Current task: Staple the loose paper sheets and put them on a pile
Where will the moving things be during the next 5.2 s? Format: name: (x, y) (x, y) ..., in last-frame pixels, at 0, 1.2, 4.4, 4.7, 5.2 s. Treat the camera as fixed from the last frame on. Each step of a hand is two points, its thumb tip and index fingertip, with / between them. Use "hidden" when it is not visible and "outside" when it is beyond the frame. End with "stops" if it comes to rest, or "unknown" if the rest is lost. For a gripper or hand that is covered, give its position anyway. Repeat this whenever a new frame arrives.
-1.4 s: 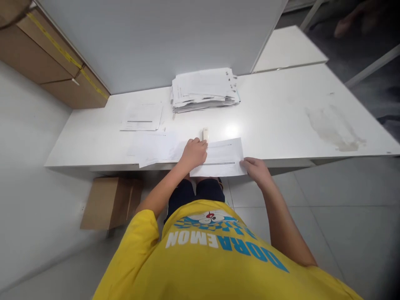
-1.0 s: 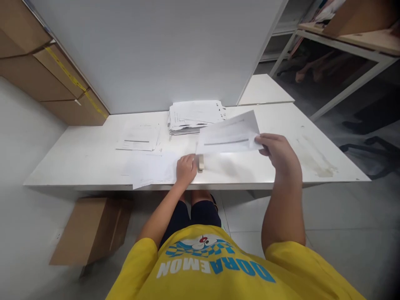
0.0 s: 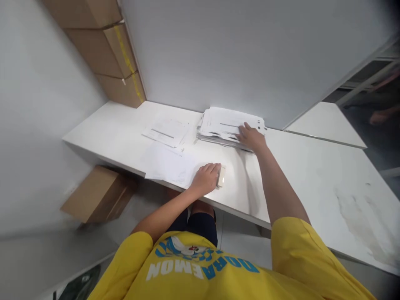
white sheet with dark stripe: (229, 126) (238, 129) hidden hidden hidden
mostly blank white sheet: (170, 165) (201, 201) (231, 122) (235, 124) (235, 124)
left hand: (216, 175)/(222, 165) (202, 221)/(200, 220) (210, 120)/(202, 120) (192, 119)/(190, 116) (164, 186)/(166, 177)
right hand: (236, 136)/(237, 129) (214, 203)/(215, 200) (249, 123)/(258, 121) (261, 128)/(270, 127) (187, 222)/(182, 220)

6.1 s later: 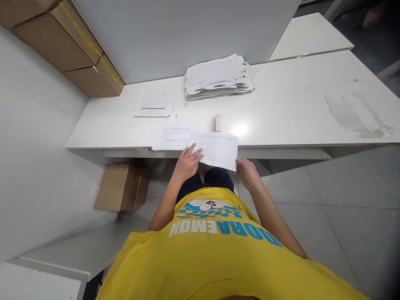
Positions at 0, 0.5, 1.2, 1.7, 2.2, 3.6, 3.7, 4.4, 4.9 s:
white sheet with printed heading: (214, 150) (228, 150) (233, 144) (236, 142) (272, 99) (217, 72) stops
white sheet with printed paragraphs: (172, 139) (172, 139) (172, 139) (172, 139) (172, 139) (172, 139) (172, 139) (165, 135) (199, 146)
left hand: (196, 161)/(204, 157) (211, 152)/(214, 145) (215, 138)/(222, 126) (208, 139)/(220, 128) (164, 162)/(169, 150) (193, 175)/(198, 172) (193, 176)/(199, 174) (171, 146)/(174, 142) (206, 162)/(214, 156)
right hand: (234, 158)/(233, 161) (246, 157)/(243, 155) (252, 150)/(251, 149) (254, 147)/(251, 146) (299, 109)/(296, 110) (265, 130)/(264, 124) (265, 135)/(264, 128) (248, 145)/(253, 133) (229, 150)/(227, 145)

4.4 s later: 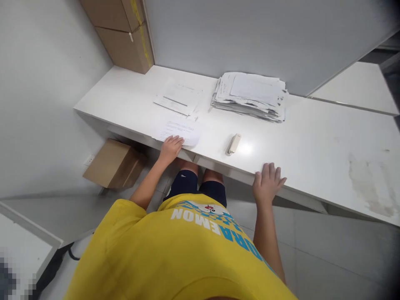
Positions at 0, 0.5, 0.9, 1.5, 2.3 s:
white sheet with printed paragraphs: (179, 132) (211, 156) (231, 163) (241, 169) (246, 164)
left hand: (180, 144)/(184, 142) (210, 174)/(220, 171) (228, 184)/(234, 176) (229, 146)/(240, 138) (229, 151)/(237, 146)
right hand: (256, 172)/(265, 162) (238, 172)/(236, 164) (244, 177)/(241, 173) (255, 181)/(252, 178) (264, 172)/(262, 170)

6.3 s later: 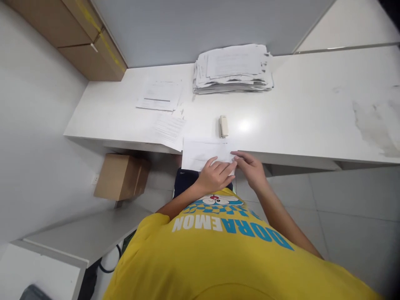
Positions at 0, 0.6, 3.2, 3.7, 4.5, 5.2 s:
white printed form sheet: (208, 156) (245, 149) (235, 61) stops
white sheet with text blocks: hidden hidden hidden hidden (213, 149) (235, 153)
white sheet with lines of text: (168, 131) (168, 131) (168, 132) (184, 138) (192, 134) (171, 124)
left hand: (231, 173)/(235, 162) (222, 150)/(227, 141) (204, 144)/(197, 129) (200, 156)/(206, 146) (180, 148)/(186, 139) (192, 161)/(210, 151)
right hand: (235, 157)/(231, 153) (264, 152)/(260, 146) (278, 120)/(264, 120) (207, 161)/(202, 160) (221, 149)/(223, 157) (242, 153)/(243, 157)

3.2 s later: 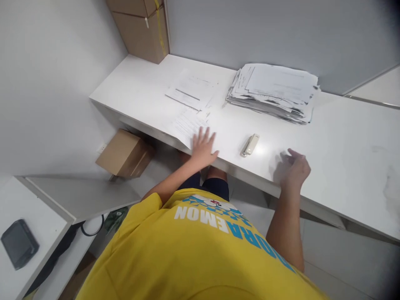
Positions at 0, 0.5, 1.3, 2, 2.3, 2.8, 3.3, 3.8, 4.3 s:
white sheet with text blocks: hidden hidden (228, 158) (247, 170) (252, 168) (247, 162) (254, 164) (253, 164) (255, 172)
white sheet with lines of text: (189, 127) (204, 138) (211, 137) (194, 120) (194, 120) (182, 113) (213, 122) stops
bluish white paper sheet: hidden hidden hidden (242, 159) (234, 148) (212, 120) (241, 126) stops
small cream stapler: (251, 145) (251, 145) (251, 145) (251, 145) (251, 145) (251, 145) (251, 137) (249, 137) (249, 142)
left hand: (218, 150)/(217, 134) (211, 160)/(220, 153) (194, 146)/(202, 139) (200, 163)/(222, 159) (187, 145)/(203, 139) (176, 132)/(191, 124) (240, 149)/(254, 144) (239, 154)/(252, 145) (224, 141)/(226, 126)
right hand: (304, 154)/(288, 149) (217, 168)/(211, 165) (235, 161)/(233, 169) (255, 172)/(252, 177) (260, 167)/(252, 170) (265, 171)/(265, 182) (268, 171)/(269, 182) (267, 172)/(267, 183) (279, 179)/(273, 180)

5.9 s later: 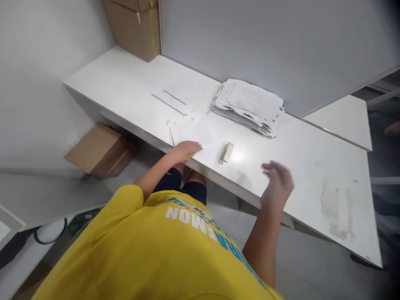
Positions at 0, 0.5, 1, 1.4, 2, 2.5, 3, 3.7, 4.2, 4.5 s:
white sheet with lines of text: (189, 135) (191, 139) (180, 127) (206, 165) (228, 180) (233, 174) (233, 172) (229, 183) (279, 106) (259, 94)
left hand: (195, 153)/(204, 152) (168, 149)/(174, 144) (160, 148)/(164, 144) (184, 175)/(190, 177) (188, 189)/(193, 173) (185, 193)/(196, 193) (245, 147)/(247, 141) (227, 127)/(235, 125) (183, 129)/(183, 129) (184, 129)/(182, 130)
right hand: (271, 171)/(269, 163) (197, 175)/(194, 171) (198, 173)/(192, 162) (224, 180)/(215, 172) (245, 195)/(244, 189) (249, 192)/(252, 187) (246, 189)/(253, 184) (258, 196)/(257, 192) (298, 130)/(300, 130) (278, 111)/(281, 103)

